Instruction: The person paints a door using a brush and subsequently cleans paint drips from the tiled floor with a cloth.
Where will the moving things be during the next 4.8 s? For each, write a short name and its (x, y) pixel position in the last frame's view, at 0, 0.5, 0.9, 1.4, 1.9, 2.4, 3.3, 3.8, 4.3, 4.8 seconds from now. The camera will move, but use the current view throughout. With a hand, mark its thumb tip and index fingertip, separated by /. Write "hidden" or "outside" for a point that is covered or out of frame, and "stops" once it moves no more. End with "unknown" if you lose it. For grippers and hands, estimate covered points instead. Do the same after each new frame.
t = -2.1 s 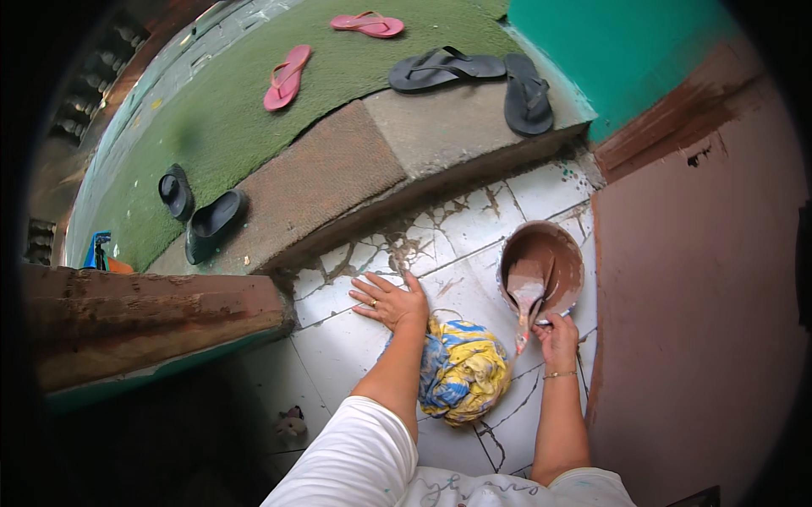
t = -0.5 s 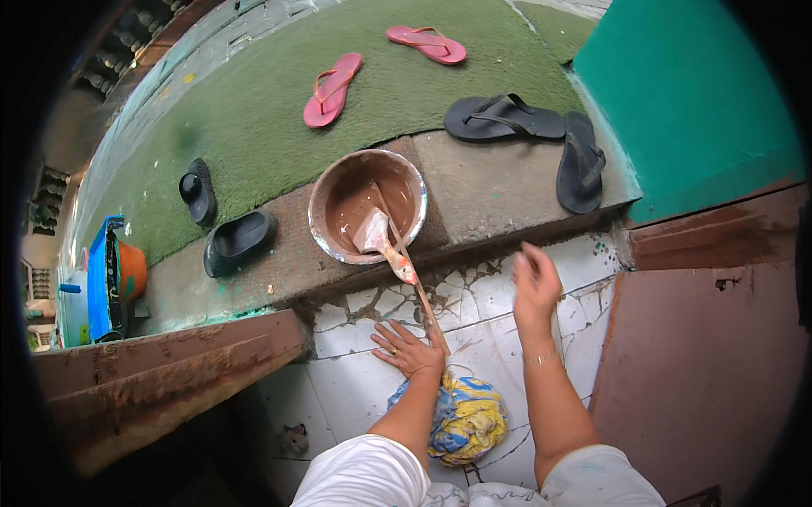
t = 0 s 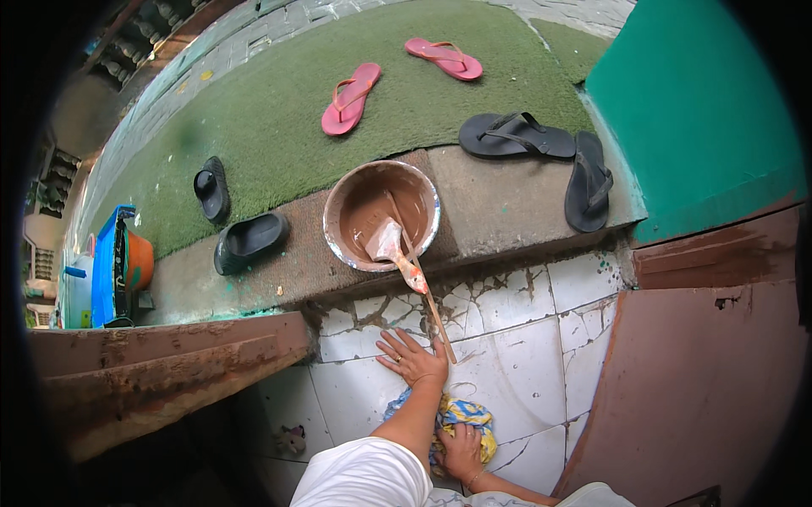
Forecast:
yellow and blue patterned cloth: (457, 427) (507, 404) (531, 384) (533, 342) (531, 341) (535, 338) (536, 327) (536, 327) (544, 328) (534, 326)
right hand: (440, 452)/(443, 434) (544, 416)/(557, 406) (606, 353)/(611, 349) (580, 260)/(608, 250) (575, 270)/(586, 258) (594, 261)/(604, 254) (567, 274)/(574, 268) (595, 246)/(614, 243) (548, 279)/(546, 275) (558, 259)/(574, 255)

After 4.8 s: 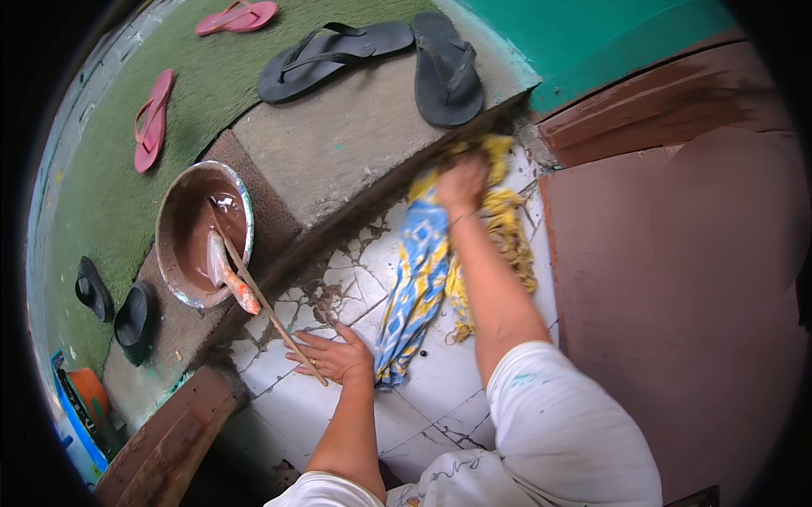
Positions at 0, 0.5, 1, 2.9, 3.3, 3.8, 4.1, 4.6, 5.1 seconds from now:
yellow and blue patterned cloth: (450, 253) (455, 255) (457, 254) (438, 330) (433, 377) (435, 369) (438, 350) (442, 343) (439, 360)
right hand: (444, 168)/(464, 156) (488, 155)/(500, 138) (489, 155)/(515, 163) (426, 301)/(455, 283) (412, 388)/(434, 348) (414, 371)/(436, 337) (417, 329)/(446, 297) (458, 318)/(468, 294) (316, 354)/(324, 246)

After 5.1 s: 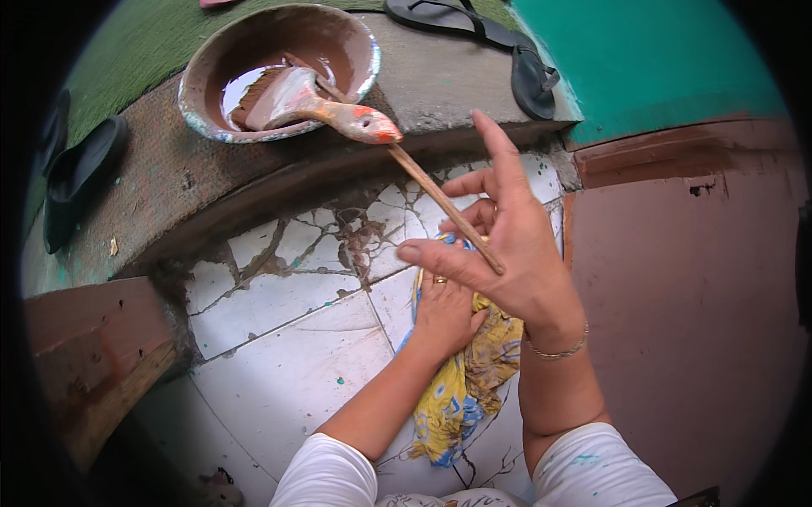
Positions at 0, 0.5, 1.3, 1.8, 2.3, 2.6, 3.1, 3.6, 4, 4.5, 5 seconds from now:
paintbrush with orange-stained handle: (317, 108) (317, 108) (291, 34) (361, 10) (617, 136) (678, 206) (593, 201) (590, 280) (582, 226) (579, 221) (578, 219)
left hand: (495, 301)/(480, 254) (488, 309)/(473, 254) (489, 310)/(477, 256) (480, 324)/(474, 258) (463, 313)/(474, 274) stops
right hand: (409, 263)/(482, 129) (484, 168)/(480, 63) outside outside (612, 55)/(584, 35) (695, 225)/(692, 214) (597, 193)/(600, 201) (595, 269)/(605, 284) (582, 213)/(593, 220) (578, 210)/(590, 220) (578, 205)/(587, 209)

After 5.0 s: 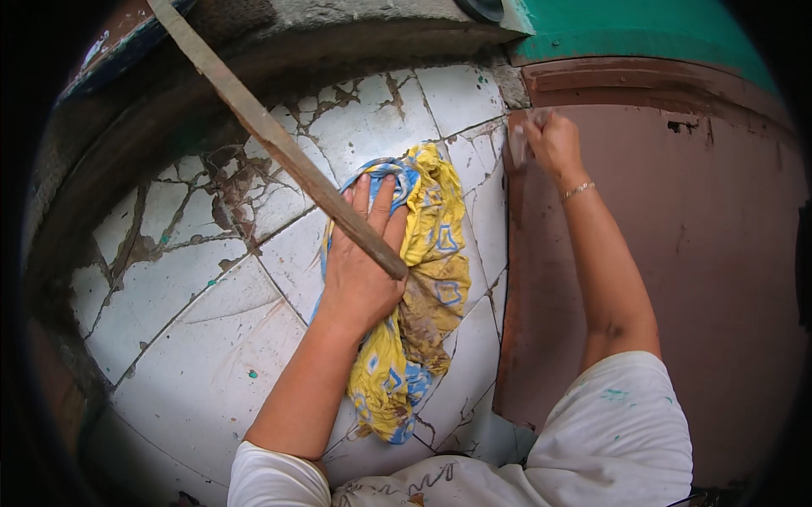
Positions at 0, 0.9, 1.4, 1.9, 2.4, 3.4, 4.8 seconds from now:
paintbrush with orange-stained handle: (524, 139) (520, 137) (530, 216) (538, 168) (543, 129) (544, 120) (598, 124)
right hand: (524, 123)/(535, 128) (522, 123)/(535, 131) (528, 204)/(538, 212) (540, 146)/(551, 158) (551, 113)/(557, 124) (547, 102)/(555, 115) (595, 106)/(602, 120)

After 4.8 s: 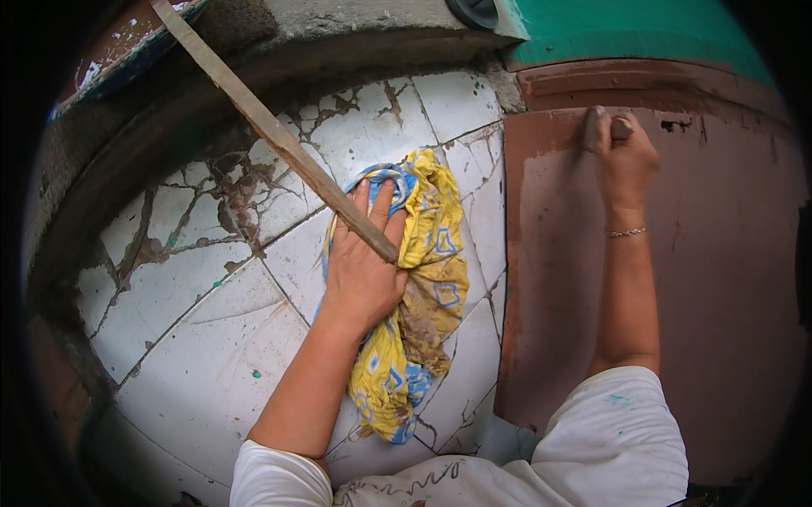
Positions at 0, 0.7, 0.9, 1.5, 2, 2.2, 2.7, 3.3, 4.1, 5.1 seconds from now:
paintbrush with orange-stained handle: (599, 128) (606, 121) (522, 145) (528, 164) (544, 192) (537, 232) (608, 178) (609, 156) (547, 125) (548, 289)
right hand: (596, 111)/(603, 124) (609, 118)/(616, 120) (524, 143)/(530, 145) (535, 160)/(541, 166) (551, 195)/(554, 197) (544, 225)/(548, 227) (604, 176)/(607, 179) (600, 148)/(606, 157) (555, 107)/(563, 113) (550, 284)/(553, 286)

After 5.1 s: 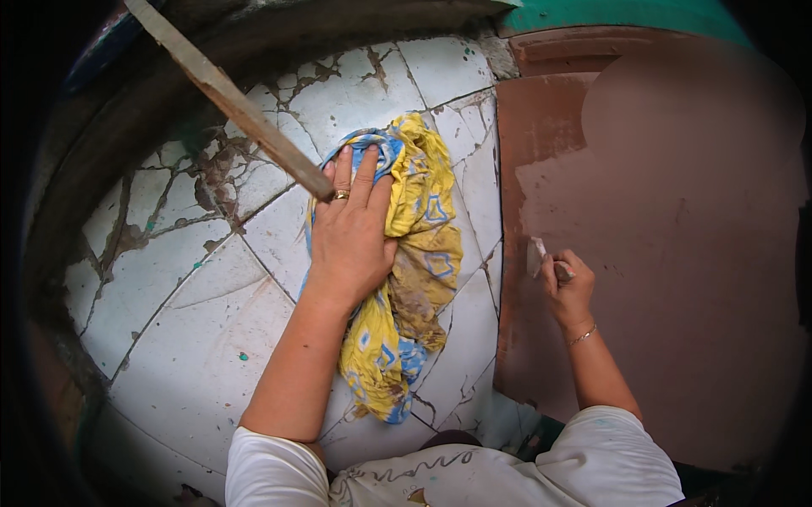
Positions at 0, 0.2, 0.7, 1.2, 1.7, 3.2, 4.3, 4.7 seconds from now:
paintbrush with orange-stained handle: (543, 259) (531, 205) (594, 167) (595, 174) (624, 184) (548, 229) (572, 267) (542, 263)
right hand: (545, 253)/(549, 255) (537, 214)/(541, 213) (593, 178)/(600, 179) (589, 183)/(594, 183) (619, 191)/(624, 192) (557, 233)/(562, 235) (586, 274)/(594, 273) (549, 278)/(551, 270)

